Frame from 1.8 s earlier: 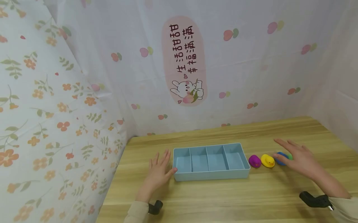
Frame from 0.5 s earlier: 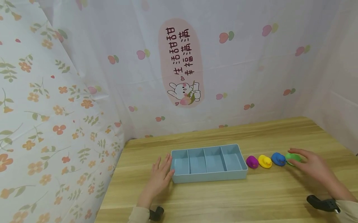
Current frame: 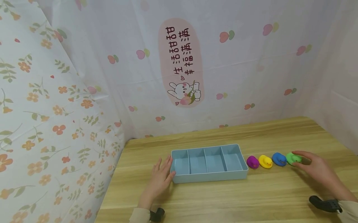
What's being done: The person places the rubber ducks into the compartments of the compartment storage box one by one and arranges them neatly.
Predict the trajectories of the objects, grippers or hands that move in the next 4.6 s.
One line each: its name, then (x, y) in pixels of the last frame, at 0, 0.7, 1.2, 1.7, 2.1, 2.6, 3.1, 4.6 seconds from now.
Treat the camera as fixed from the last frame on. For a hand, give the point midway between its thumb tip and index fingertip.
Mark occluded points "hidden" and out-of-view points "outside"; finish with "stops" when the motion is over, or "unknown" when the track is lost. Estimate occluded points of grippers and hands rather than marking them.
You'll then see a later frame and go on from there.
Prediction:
green rubber duck: (293, 159) (293, 159) (295, 160) (296, 157) (293, 153) (283, 149) (280, 149) (264, 148)
right hand: (294, 157) (298, 159) (301, 159) (303, 156) (300, 153) (291, 149) (286, 149) (270, 148)

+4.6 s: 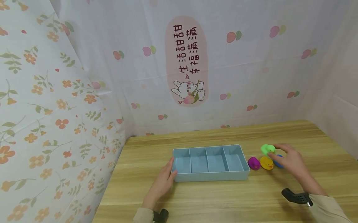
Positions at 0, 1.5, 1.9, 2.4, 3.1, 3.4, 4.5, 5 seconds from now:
green rubber duck: (268, 149) (255, 148) (252, 149) (248, 150) (241, 151) (239, 152) (231, 155) (225, 155)
right hand: (273, 150) (259, 149) (256, 150) (251, 151) (244, 153) (242, 152) (234, 156) (228, 156)

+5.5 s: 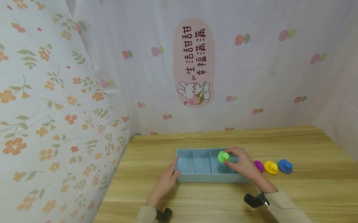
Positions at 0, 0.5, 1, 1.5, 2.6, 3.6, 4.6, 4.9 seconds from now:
green rubber duck: (223, 157) (218, 156) (213, 156) (207, 157) (191, 157) (186, 159) (186, 161) (185, 162)
right hand: (226, 159) (220, 158) (214, 158) (209, 159) (193, 160) (187, 161) (186, 162) (186, 164)

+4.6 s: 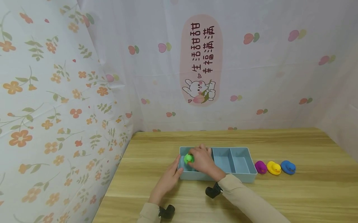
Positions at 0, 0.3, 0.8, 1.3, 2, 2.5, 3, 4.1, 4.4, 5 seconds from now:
right hand: (190, 161) (189, 162) (189, 163) (190, 166) (188, 164) (188, 162) (192, 159) (212, 156) (217, 156) (226, 158)

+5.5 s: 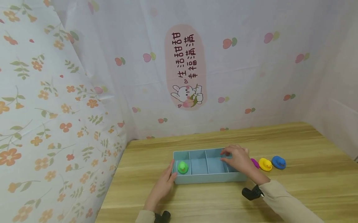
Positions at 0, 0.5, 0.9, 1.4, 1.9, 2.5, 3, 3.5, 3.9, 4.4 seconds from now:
right hand: (223, 159) (229, 158) (234, 157) (244, 156) (257, 156) (271, 156) (279, 162) stops

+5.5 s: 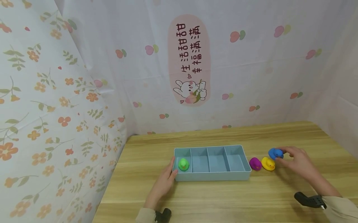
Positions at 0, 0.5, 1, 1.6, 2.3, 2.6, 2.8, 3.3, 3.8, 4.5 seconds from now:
blue rubber duck: (276, 154) (273, 154) (268, 153) (261, 152) (254, 152) (250, 152) (248, 152) (241, 153) (234, 152) (224, 152)
right hand: (279, 155) (276, 155) (271, 154) (264, 154) (256, 153) (253, 153) (251, 153) (244, 154) (236, 153) (226, 154)

